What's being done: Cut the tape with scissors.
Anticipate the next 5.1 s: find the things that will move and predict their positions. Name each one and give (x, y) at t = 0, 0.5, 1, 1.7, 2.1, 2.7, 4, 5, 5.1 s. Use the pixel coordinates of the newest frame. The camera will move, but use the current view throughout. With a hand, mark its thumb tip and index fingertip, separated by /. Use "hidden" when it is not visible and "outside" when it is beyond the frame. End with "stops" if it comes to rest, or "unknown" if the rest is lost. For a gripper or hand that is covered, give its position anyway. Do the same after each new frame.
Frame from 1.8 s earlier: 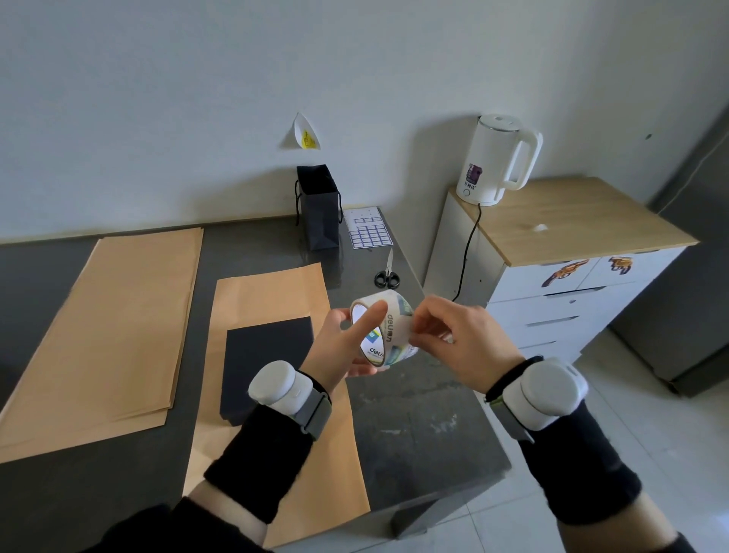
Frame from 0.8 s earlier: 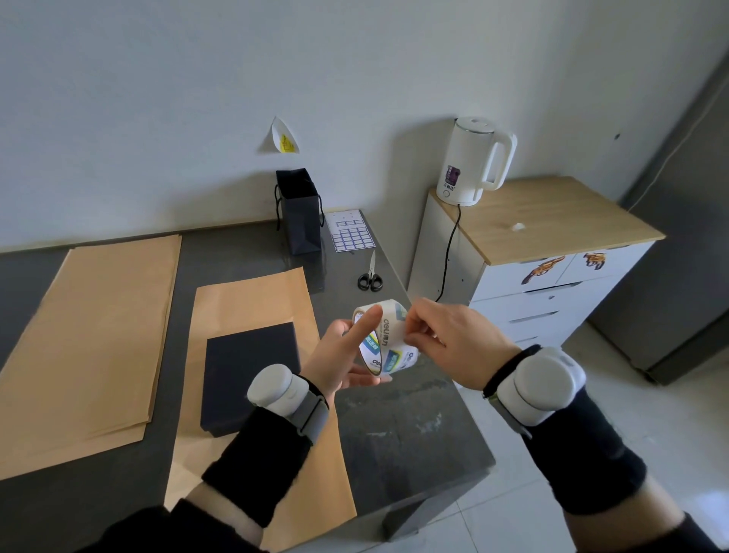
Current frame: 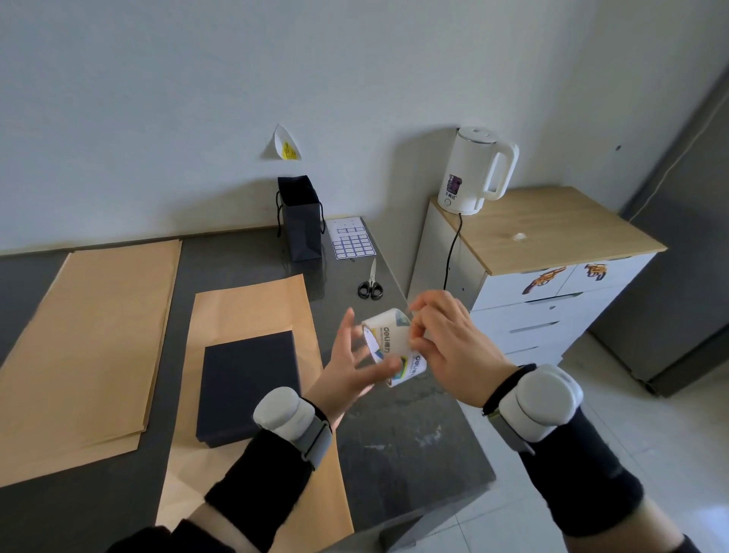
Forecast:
roll of clear tape: (394, 345) (404, 373) (402, 372) (404, 387) (372, 398) (344, 415) (358, 405) (343, 508) (350, 509)
black-handled scissors: (371, 283) (371, 283) (371, 283) (371, 283) (371, 283) (371, 283) (386, 354) (398, 443) (399, 442)
left hand: (414, 354)/(368, 311) (424, 374)/(395, 344) (420, 361)/(401, 339) (406, 355)/(384, 322) (370, 362)/(366, 335) (342, 384)/(341, 368) (358, 374)/(360, 356) (354, 463)/(354, 443) (355, 464)/(357, 448)
right hand: (412, 333)/(417, 337) (428, 342)/(421, 332) (420, 327)/(415, 329) (406, 311)/(396, 313) (361, 324)/(364, 327) (355, 314)/(361, 321) (392, 368)/(396, 366) (397, 456)/(413, 459) (397, 454)/(414, 457)

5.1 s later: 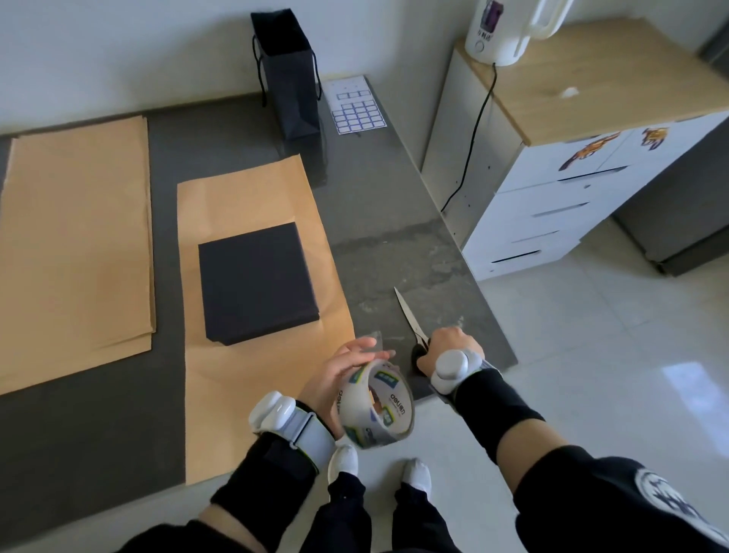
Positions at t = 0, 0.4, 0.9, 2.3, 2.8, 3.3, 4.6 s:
roll of clear tape: (377, 404) (393, 400) (386, 403) (384, 392) (390, 396) (395, 396) (422, 416)
black-handled scissors: (420, 334) (418, 329) (414, 336) (466, 362) (479, 369) (487, 370) (480, 319)
left hand: (380, 362)/(380, 346) (388, 353)/(389, 346) (394, 366)/(388, 340) (423, 365)/(417, 329) (428, 368)/(424, 333) (427, 371)/(432, 333) (466, 388)/(467, 322)
right hand: (419, 346)/(435, 347) (426, 344)/(441, 332) (423, 350)/(435, 355) (469, 384)/(481, 375) (477, 390)/(495, 383) (487, 394)/(506, 385) (449, 354)/(479, 339)

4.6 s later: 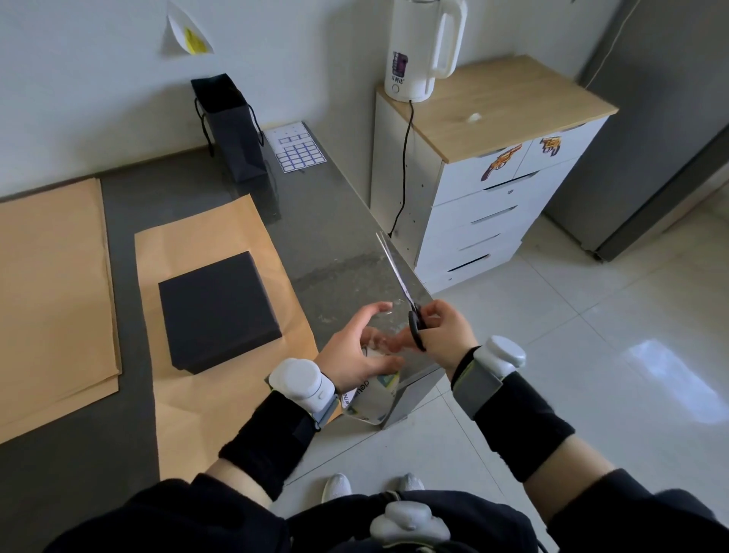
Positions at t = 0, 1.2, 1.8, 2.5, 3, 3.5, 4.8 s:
roll of clear tape: (371, 391) (377, 385) (400, 393) (395, 391) (394, 389) (385, 382) (339, 451)
black-handled scissors: (410, 302) (385, 304) (398, 293) (387, 300) (441, 300) (462, 344) (359, 330)
small piece of clear tape: (386, 308) hidden (385, 294) (383, 282) (374, 275) (373, 268) (319, 340)
left hand: (406, 361)/(397, 304) (396, 344)/(366, 297) (414, 370)/(392, 300) (421, 369)/(387, 288) (407, 364)/(372, 280) (405, 359)/(369, 273) (350, 419)/(323, 348)
right hand: (392, 338)/(415, 321) (394, 326)/(407, 313) (405, 312)/(418, 300) (396, 311)/(412, 299) (438, 323)/(465, 312) (472, 369)/(481, 355) (363, 346)/(380, 338)

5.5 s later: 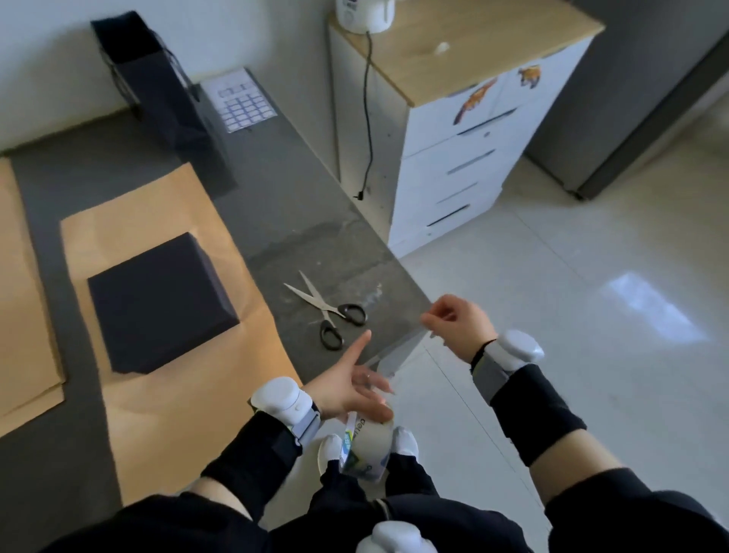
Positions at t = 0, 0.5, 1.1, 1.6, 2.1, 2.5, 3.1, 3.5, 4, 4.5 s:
roll of clear tape: (368, 445) (383, 452) (383, 430) (309, 401) (284, 395) (295, 394) (290, 393) (299, 391) (325, 406) (329, 413)
black-handled scissors: (323, 308) (323, 308) (323, 308) (327, 309) (335, 313) (352, 315) (384, 298) (386, 322) (391, 334) (393, 340)
left hand: (392, 415)/(369, 330) (408, 420)/(384, 340) (399, 404)/(383, 323) (319, 375)/(302, 327) (289, 367)/(277, 323) (306, 367)/(290, 312) (301, 367)/(283, 307) (318, 367)/(299, 303) (346, 387)/(336, 310) (350, 393)/(340, 314)
right hand: (417, 318)/(429, 322) (431, 318)/(444, 333) (430, 316)/(447, 350) (335, 312)/(353, 310) (342, 327)/(354, 323) (362, 328)/(373, 313) (378, 323)/(400, 309) (399, 340)/(405, 330) (409, 359)/(416, 346) (414, 366)/(422, 351)

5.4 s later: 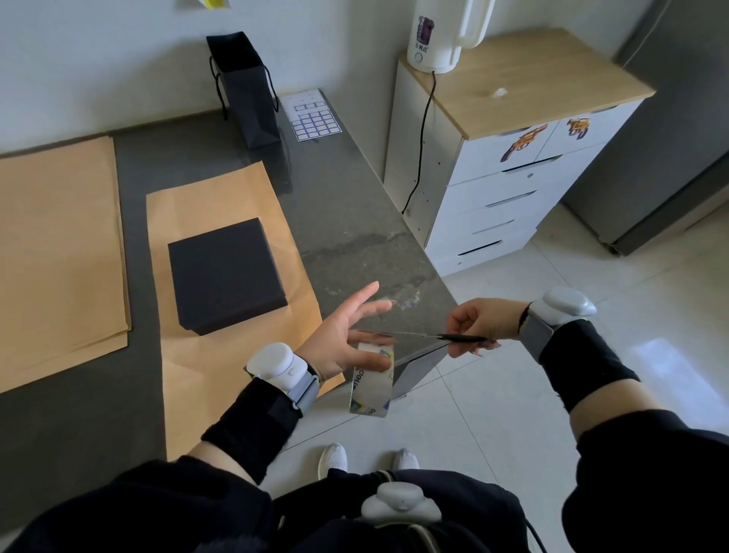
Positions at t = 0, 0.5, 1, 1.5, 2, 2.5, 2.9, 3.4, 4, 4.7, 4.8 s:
roll of clear tape: (372, 381) (344, 386) (316, 398) (360, 392) (412, 413) (398, 407) (387, 410) (387, 407) (403, 384) (400, 379) (404, 378)
black-handled scissors: (435, 336) (417, 309) (373, 299) stops
small piece of clear tape: (393, 303) (355, 306) (315, 314) (371, 314) (451, 347) (453, 347) (447, 342) (441, 339) hidden hidden hidden
left hand: (390, 366)/(382, 286) (360, 368)/(346, 292) (328, 380)/(304, 306) (380, 382)/(376, 299) (435, 402)/(441, 323) (417, 393)/(419, 326) (407, 397)/(408, 327) (408, 398)/(408, 323) (426, 374)/(423, 292) (431, 369)/(414, 284) (436, 370)/(416, 289)
right hand: (448, 357)/(459, 344) (420, 322)/(441, 309) (369, 307)/(372, 308) (372, 315)/(375, 311) (452, 345)/(455, 350) (452, 345)/(464, 361) (448, 330)/(456, 359) (449, 332)/(458, 369) (406, 350)/(411, 347) (406, 340)/(412, 341) (408, 336)/(411, 341)

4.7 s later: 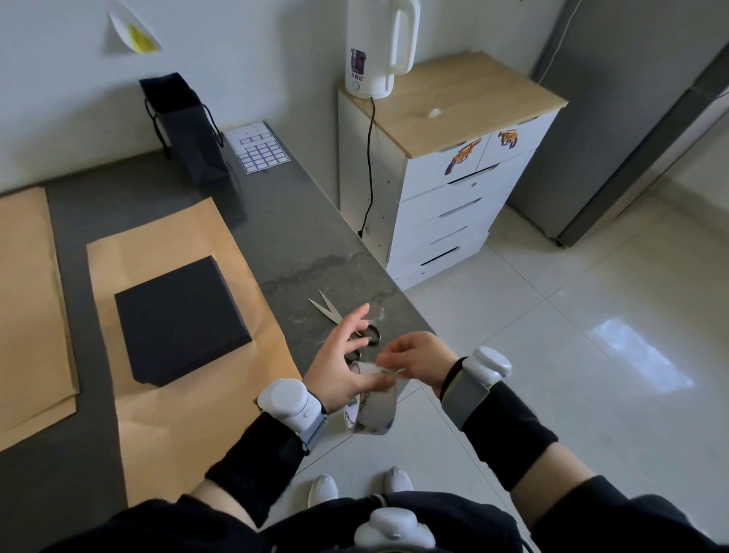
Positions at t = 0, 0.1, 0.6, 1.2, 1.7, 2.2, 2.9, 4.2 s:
roll of clear tape: (371, 400) (374, 399) (357, 393) (355, 397) (348, 398) (318, 422) (320, 396) (344, 389)
black-handled scissors: (342, 324) (342, 324) (342, 324) (342, 324) (342, 324) (344, 324) (390, 324) (409, 344)
left hand: (400, 386)/(373, 304) (404, 386)/(375, 309) (385, 376)/(369, 340) (372, 365)/(356, 342) (361, 368)/(347, 333) (330, 397)/(312, 363) (340, 374)/(321, 338) (371, 372)/(361, 333)
right hand: (373, 360)/(379, 360) (375, 356)/(378, 360) (363, 333)/(364, 336) (354, 322)/(358, 325) (336, 326)/(354, 321) (343, 343)/(367, 327) (388, 347)/(402, 330) (419, 359)/(425, 352)

